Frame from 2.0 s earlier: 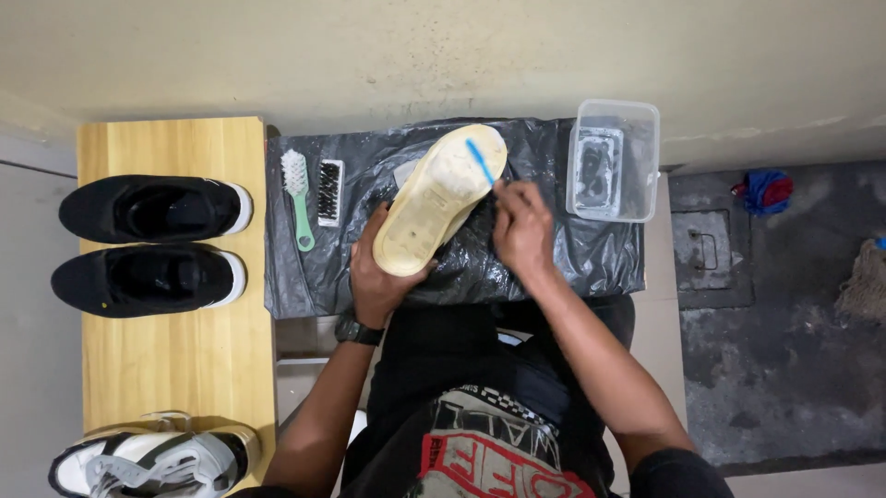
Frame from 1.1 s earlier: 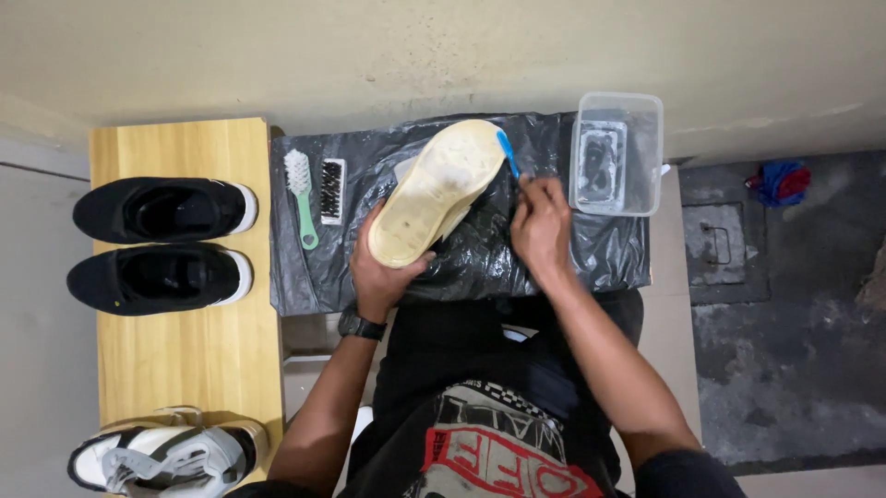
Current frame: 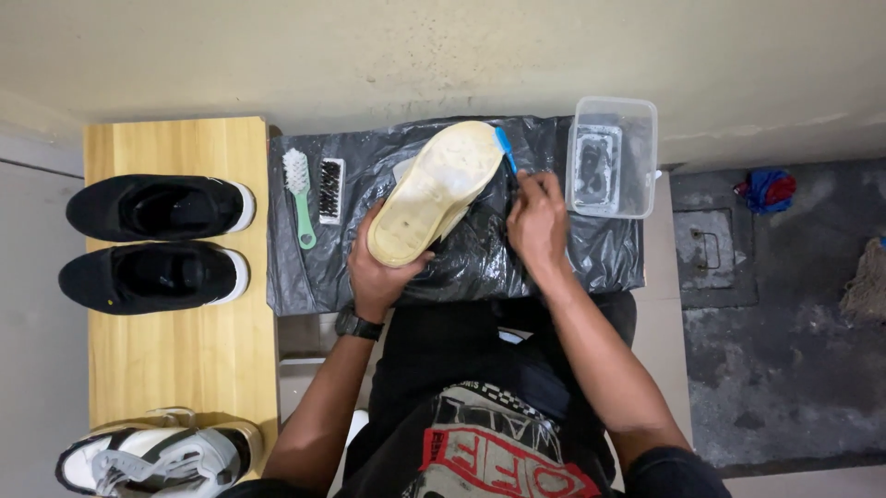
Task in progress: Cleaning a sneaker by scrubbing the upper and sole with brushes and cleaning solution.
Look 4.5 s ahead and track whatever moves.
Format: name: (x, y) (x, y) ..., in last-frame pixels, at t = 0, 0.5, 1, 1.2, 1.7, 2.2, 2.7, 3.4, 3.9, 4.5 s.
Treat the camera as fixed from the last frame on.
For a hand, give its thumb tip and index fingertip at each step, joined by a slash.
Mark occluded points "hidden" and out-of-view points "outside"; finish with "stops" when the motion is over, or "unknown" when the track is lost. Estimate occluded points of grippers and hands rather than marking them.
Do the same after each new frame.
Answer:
blue toothbrush: (514, 169) (464, 225) (500, 181) (500, 178) (470, 231) (490, 168) (449, 206) (518, 152) (428, 228) (458, 195)
right hand: (520, 200)/(513, 178) (481, 250)/(467, 233) (512, 212)/(501, 192) (511, 207)/(500, 188) (484, 254)/(473, 245) (500, 191)/(488, 180) (465, 224)/(455, 221) (527, 173)/(519, 164) (448, 245)/(436, 238) (476, 221)/(464, 212)

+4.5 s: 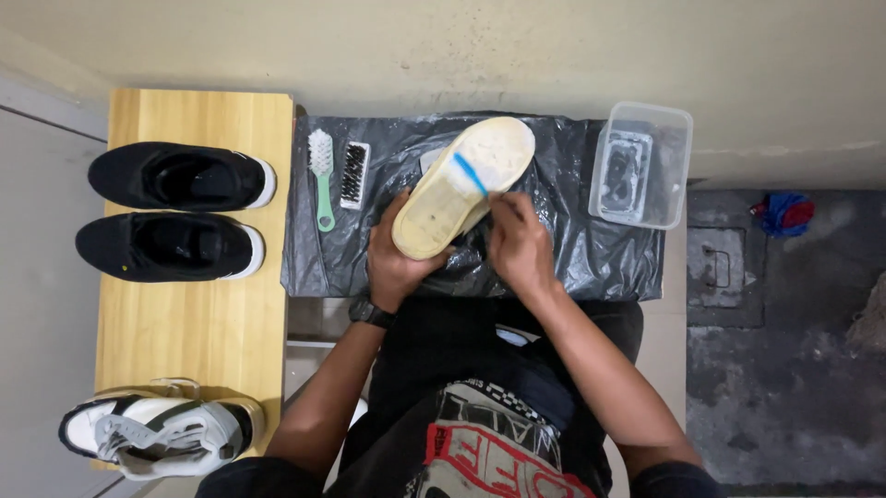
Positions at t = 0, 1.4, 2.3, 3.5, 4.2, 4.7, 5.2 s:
blue toothbrush: (483, 191) (544, 163) (473, 226) (491, 206) (505, 221) (473, 196) (504, 221)
right hand: (499, 219)/(488, 208) (550, 189)/(546, 174) (495, 246)/(479, 237) (508, 229)/(495, 217) (523, 243)/(508, 236) (487, 216)/(480, 207) (521, 242)/(508, 232)

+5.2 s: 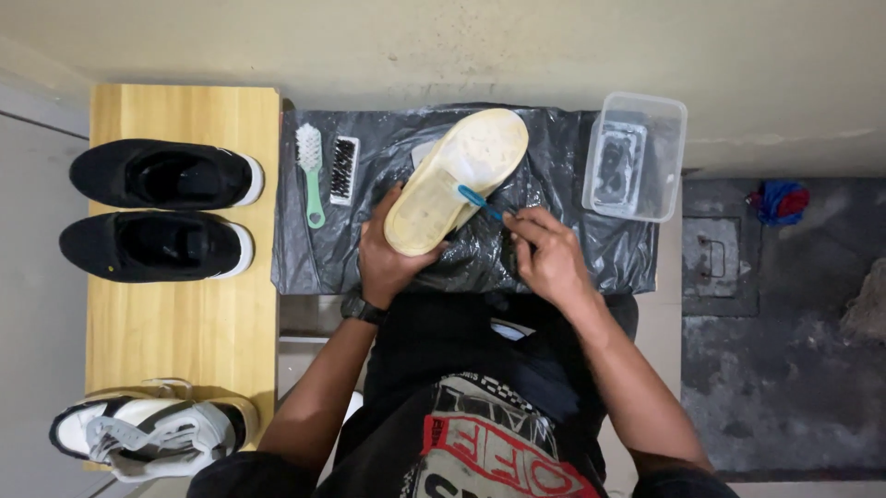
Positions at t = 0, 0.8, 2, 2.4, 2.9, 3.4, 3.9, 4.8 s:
blue toothbrush: (496, 213) (462, 190) (461, 167) (431, 236) (444, 217) (451, 215) (449, 264) (470, 237)
right hand: (513, 234)/(500, 225) (475, 210)/(469, 204) (476, 189)/(467, 179) (450, 257)/(437, 253) (462, 239)/(445, 223) (466, 238)/(455, 224) (470, 283)/(456, 272) (487, 256)/(477, 246)

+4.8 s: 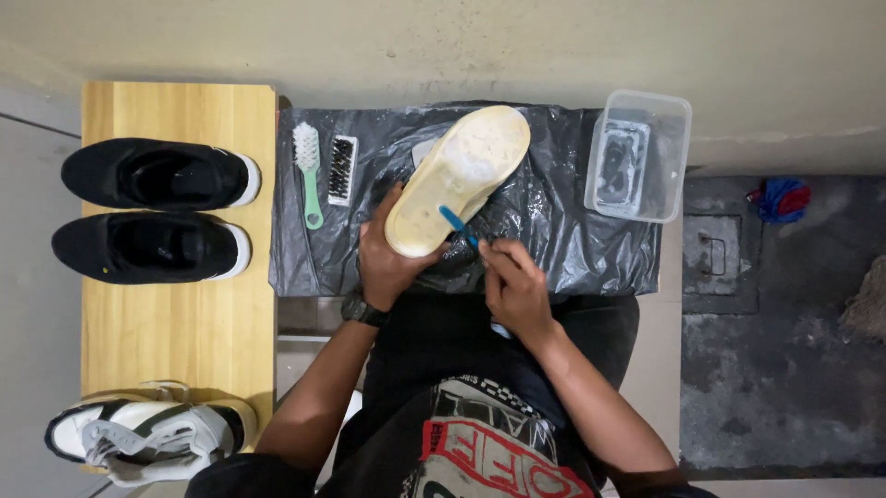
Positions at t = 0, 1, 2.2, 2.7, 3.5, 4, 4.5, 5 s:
blue toothbrush: (471, 238) (518, 177) (537, 164) (528, 171) (531, 173) (520, 135) (452, 199) (529, 135)
right hand: (488, 258)/(477, 248) (533, 213)/(523, 190) (544, 198)/(539, 179) (537, 208)/(530, 186) (538, 203)/(533, 184) (528, 163)/(524, 149) (474, 219)/(457, 211) (540, 159)/(531, 147)

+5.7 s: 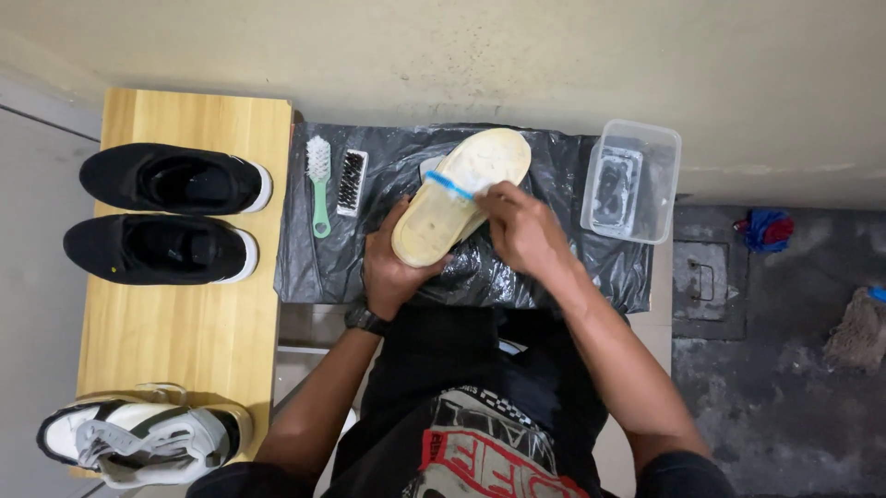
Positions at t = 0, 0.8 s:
blue toothbrush: (468, 195) (525, 149)
right hand: (487, 219)/(472, 213) (538, 171)/(528, 159)

